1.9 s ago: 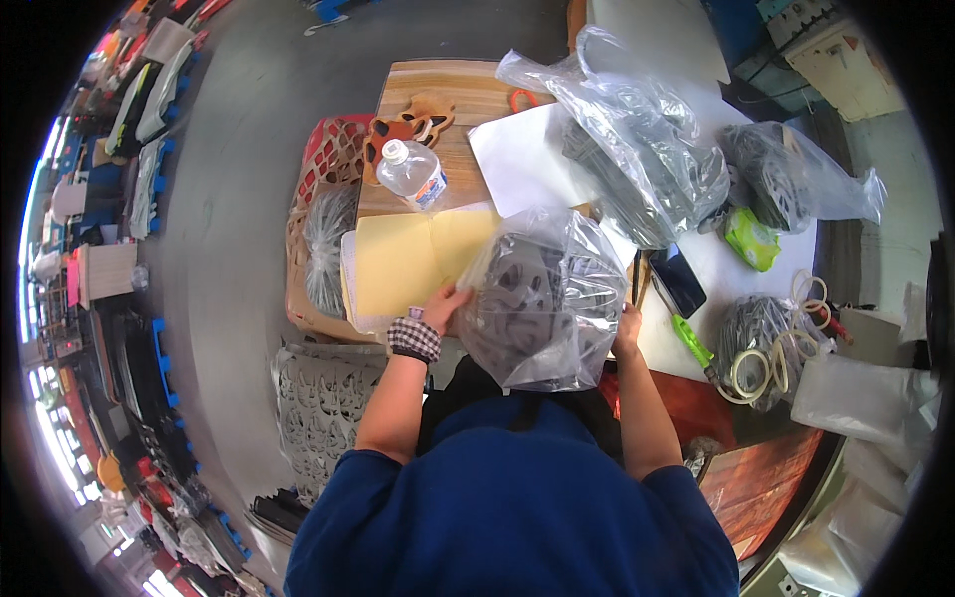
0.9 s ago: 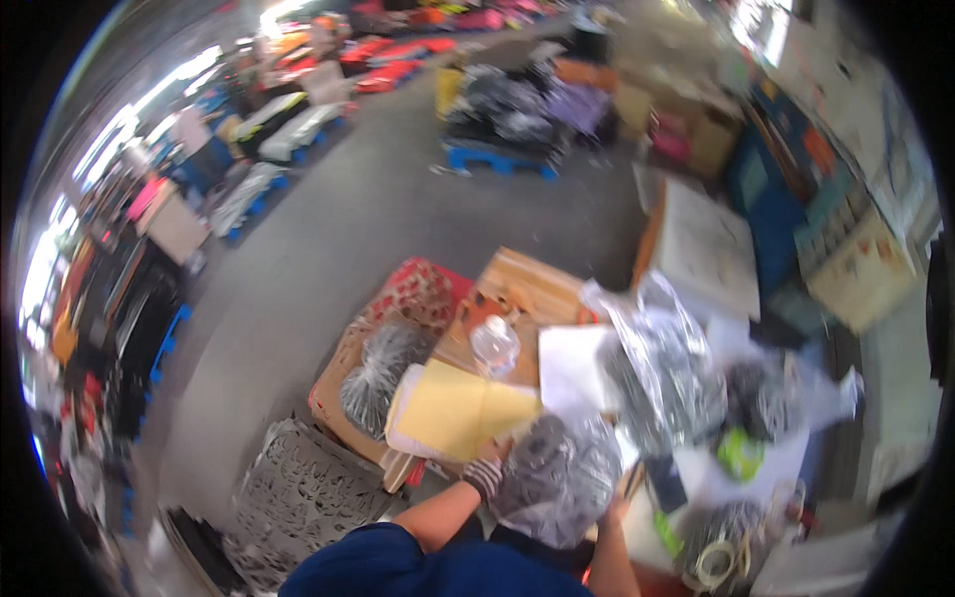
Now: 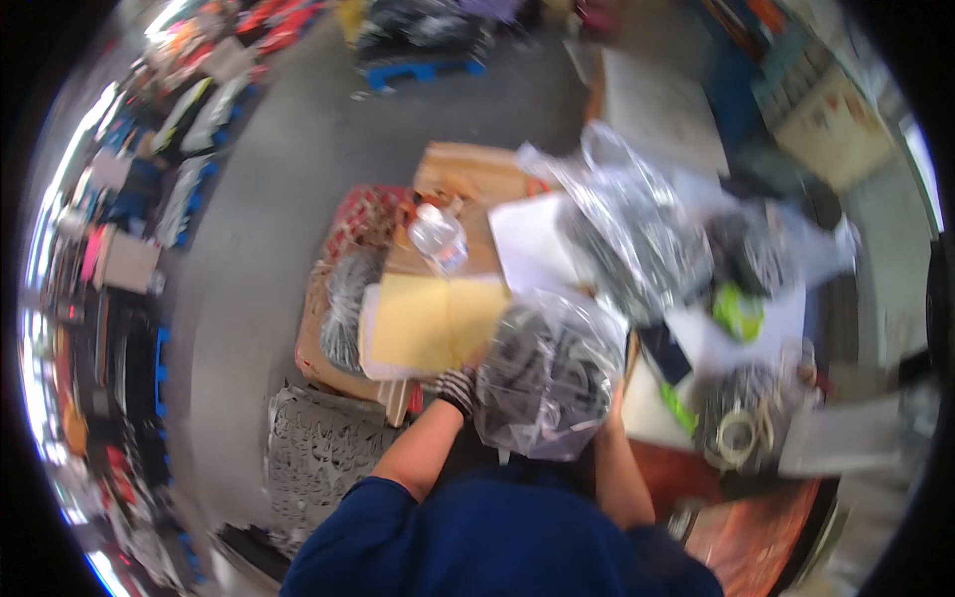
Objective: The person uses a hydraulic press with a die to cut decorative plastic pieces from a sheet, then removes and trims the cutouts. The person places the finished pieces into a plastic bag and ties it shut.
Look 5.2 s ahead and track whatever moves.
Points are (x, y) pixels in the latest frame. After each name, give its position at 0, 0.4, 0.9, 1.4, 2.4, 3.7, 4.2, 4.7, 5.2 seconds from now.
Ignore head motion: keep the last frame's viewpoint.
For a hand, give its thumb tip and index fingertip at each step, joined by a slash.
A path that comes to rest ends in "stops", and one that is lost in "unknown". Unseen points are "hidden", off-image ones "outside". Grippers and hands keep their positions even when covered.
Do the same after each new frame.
clear plastic bag of gray cutouts: (549, 373) (541, 414) (520, 375) (527, 368) (532, 366) (537, 363) (530, 362) (533, 372) (530, 372)
left hand: (493, 356)/(495, 353) (483, 338)/(497, 346) (483, 332)/(499, 338) (551, 389)/(547, 341) (551, 384)/(549, 341) (559, 384)/(556, 338) (558, 386)/(555, 341) (486, 413)/(483, 391) (493, 484)/(491, 479)
right hand: (614, 368)/(586, 358) (626, 373)/(624, 371) (564, 405)/(555, 400) (587, 361)/(595, 343) (584, 344)/(587, 330) (589, 285)/(591, 271) (567, 269)/(586, 281) (599, 382)/(611, 369) (513, 407)/(503, 382)

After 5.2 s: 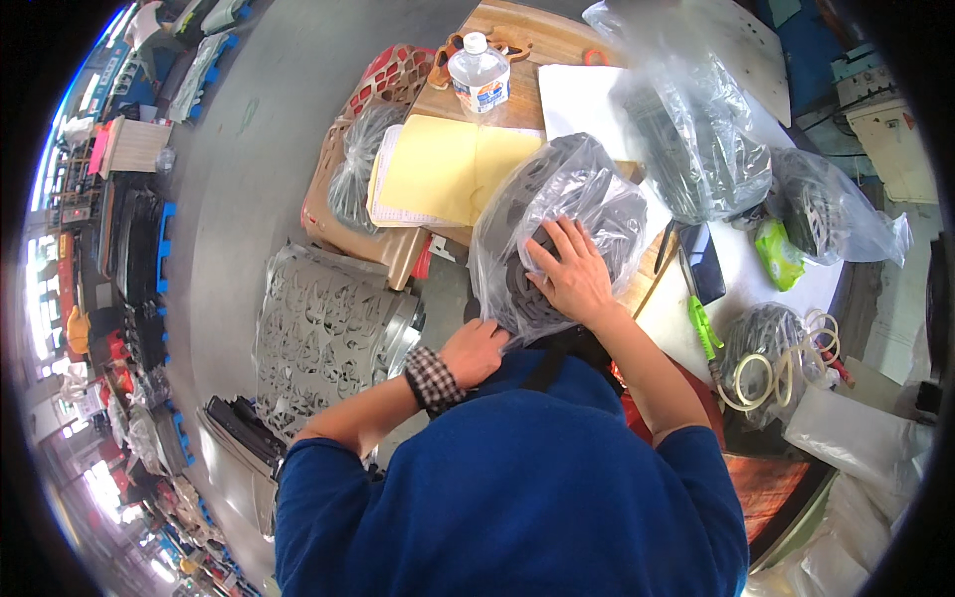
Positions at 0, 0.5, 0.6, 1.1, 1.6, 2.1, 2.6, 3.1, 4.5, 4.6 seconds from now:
clear plastic bag of gray cutouts: (558, 239) (598, 243) (634, 231) (597, 231) (596, 223) (681, 283) (683, 308) (676, 289) (628, 297) (629, 297)
clear plastic bag of stacked gray pieces: (689, 137) (689, 137) (689, 137) (689, 137) (689, 137) (705, 148) (815, 137) (821, 148) (527, 192) (529, 190)
left hand: (493, 362)/(491, 356) (538, 366)/(523, 354) (579, 332)/(569, 322) (626, 170)/(629, 135) (588, 104)/(588, 86) (716, 79)/(701, 39) unknown
right hand: (532, 273)/(528, 241) (713, 134)/(680, 156) (707, 124)/(705, 152) (554, 254)/(703, 181) (671, 237)/(626, 267) (763, 355)/(710, 351) (766, 379)/(723, 381) (780, 308)/(736, 317) (618, 230)/(611, 235) (613, 233)/(613, 232)

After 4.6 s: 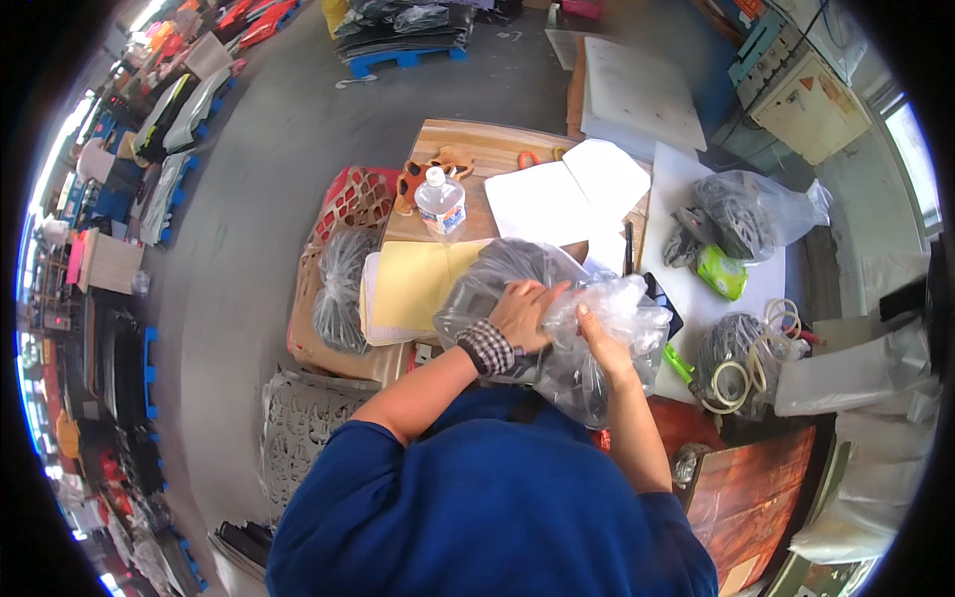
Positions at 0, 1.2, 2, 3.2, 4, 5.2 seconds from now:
clear plastic bag of gray cutouts: (600, 355) (598, 351) (593, 355) (585, 364) (599, 349) (596, 334)
clear plastic bag of stacked gray pieces: (500, 293) (526, 303) (486, 297) (481, 295) (491, 295) (500, 311)
left hand: (554, 339)/(561, 290) (486, 236)/(487, 246) (562, 315)/(579, 277) (558, 334)/(572, 306) (558, 324)/(579, 291) (541, 263)/(538, 254)
right hand: (574, 310)/(574, 308) (674, 301)/(652, 310) (561, 316)/(556, 296) (572, 326)/(576, 304) (562, 325)/(571, 324) (584, 376)/(577, 367)

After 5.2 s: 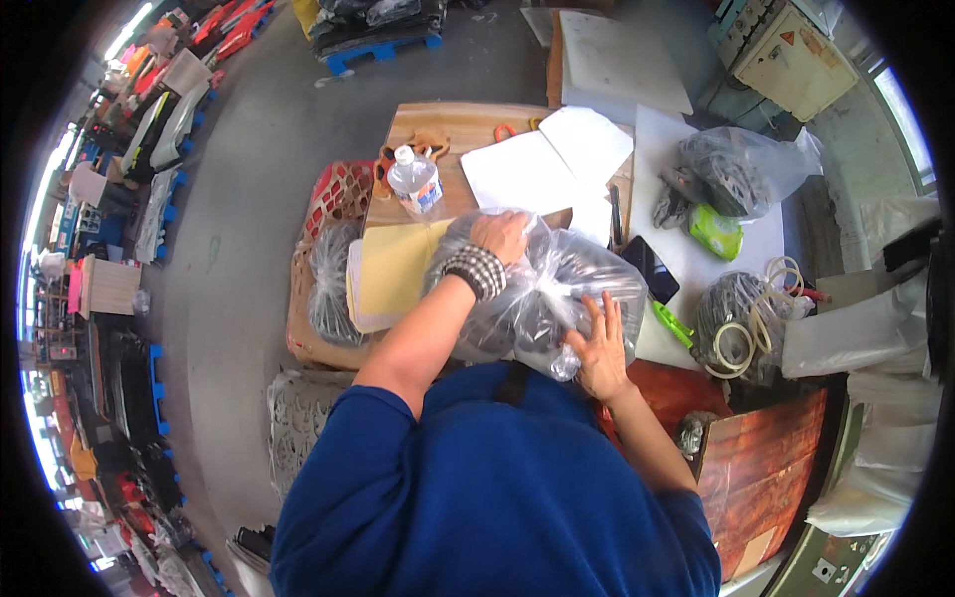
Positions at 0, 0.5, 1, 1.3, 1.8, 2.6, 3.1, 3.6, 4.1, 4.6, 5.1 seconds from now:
clear plastic bag of gray cutouts: (585, 301) (594, 317) (616, 310) (627, 307) (582, 313) (576, 310) (584, 307) (570, 320) (563, 340) (449, 457) (257, 454)
clear plastic bag of stacked gray pieces: (480, 284) (483, 283) (503, 280) (496, 272) (471, 265) (472, 274) (471, 273) (467, 275) (467, 283) (363, 402) (297, 495)
left hand: (523, 233)/(519, 225) (513, 248)/(502, 241) (552, 271)/(550, 259) (516, 318)/(511, 312) (525, 293)/(537, 269) (543, 272)/(543, 259) (528, 278)/(531, 271) (524, 296)/(527, 283) (444, 366)/(438, 352) (411, 441)/(410, 429) (359, 507)/(369, 489)
right hand: (576, 346)/(568, 338) (549, 291)/(546, 292) (525, 298)/(528, 286) (519, 295)/(534, 269) (550, 296)/(540, 276) (554, 286)/(553, 261) (545, 280)/(547, 271) (548, 297)/(532, 274) (513, 288)/(535, 287) (465, 365)/(491, 375) (345, 475)/(356, 458)

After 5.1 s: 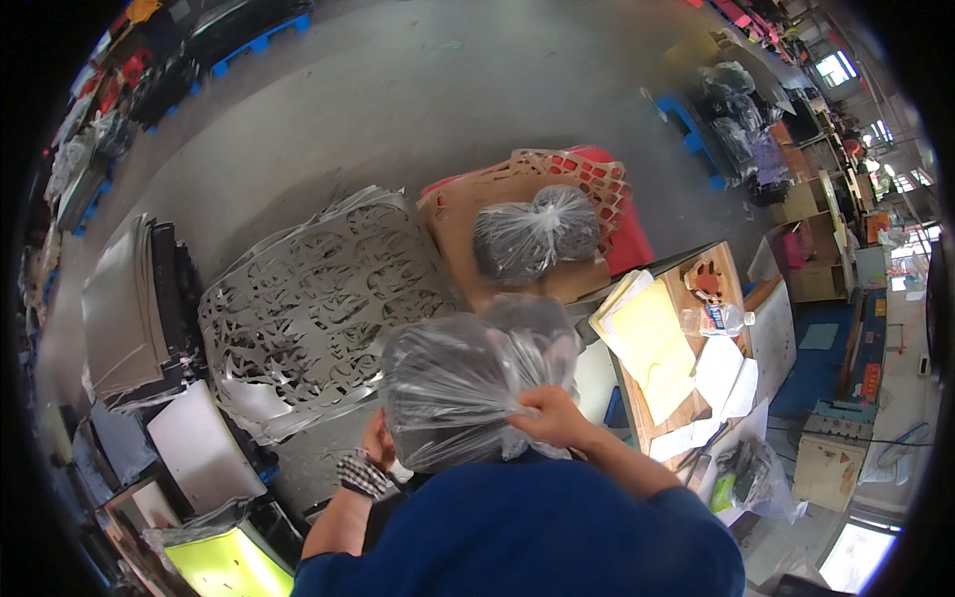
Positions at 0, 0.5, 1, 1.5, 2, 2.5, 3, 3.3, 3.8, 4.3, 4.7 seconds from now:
clear plastic bag of gray cutouts: (531, 340) (545, 237) (591, 191) (589, 213) (560, 282) (560, 282) hidden hidden hidden hidden hidden
clear plastic bag of stacked gray pieces: (445, 388) (455, 320) (518, 241) (517, 245) (534, 247) stops
left hand: (382, 407)/(405, 400) (412, 417)/(423, 415) (410, 449)/(412, 451) (430, 453)/(431, 450) (430, 516)/(431, 511) (430, 564)/(432, 560) (402, 591)/(402, 587) outside outside outside outside
right hand: (507, 418)/(529, 415) (504, 295)/(513, 292) (560, 240)/(563, 240) (547, 263)/(550, 258) (456, 402)/(454, 393) (366, 495)/(362, 491) (327, 546)/(323, 540) (334, 544)/(329, 540) outside outside outside

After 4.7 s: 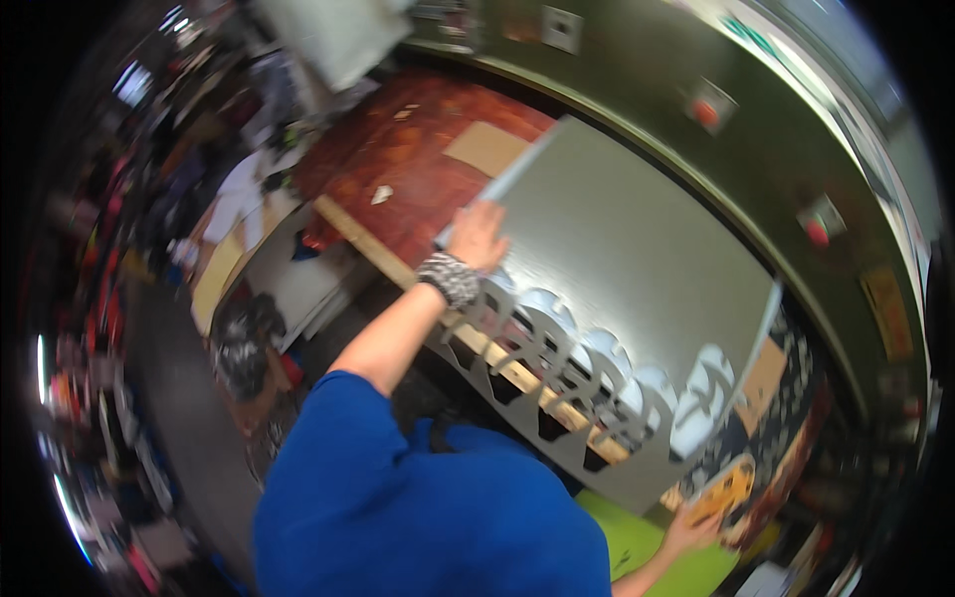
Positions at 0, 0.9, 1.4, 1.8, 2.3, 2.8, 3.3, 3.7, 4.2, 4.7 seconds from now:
gray plastic sheet with cut-out holes: (612, 298) (623, 276) (620, 267) (615, 270) (618, 260) (629, 257) (633, 255) (598, 253) (633, 250) (618, 274)
orange wooden cutting die: (722, 493) (654, 342) (572, 218) (554, 191) (584, 167) (584, 167) (584, 167) (584, 167) (583, 203) (646, 236)
red-brown sliding press table: (410, 164) (410, 164) (410, 164) (410, 164) (450, 142) (465, 133) (451, 133) (418, 147) stops
left hand: (507, 244)/(506, 212) (526, 250)/(518, 215) (504, 237)/(511, 206) (508, 223)/(514, 188) (511, 171)/(513, 161) (542, 175)/(531, 181) (551, 193)/(542, 200) (521, 202)/(516, 190) (529, 215)/(527, 209) (530, 214)/(519, 220)
right hand: (692, 505)/(725, 509) (740, 424)/(752, 407) (550, 276)/(608, 237) (523, 238)/(577, 202) (776, 315)/(800, 332) (805, 292)/(841, 326) (766, 386)/(764, 395) (672, 262)/(693, 252) (564, 248)/(617, 227) (632, 286)/(677, 273)

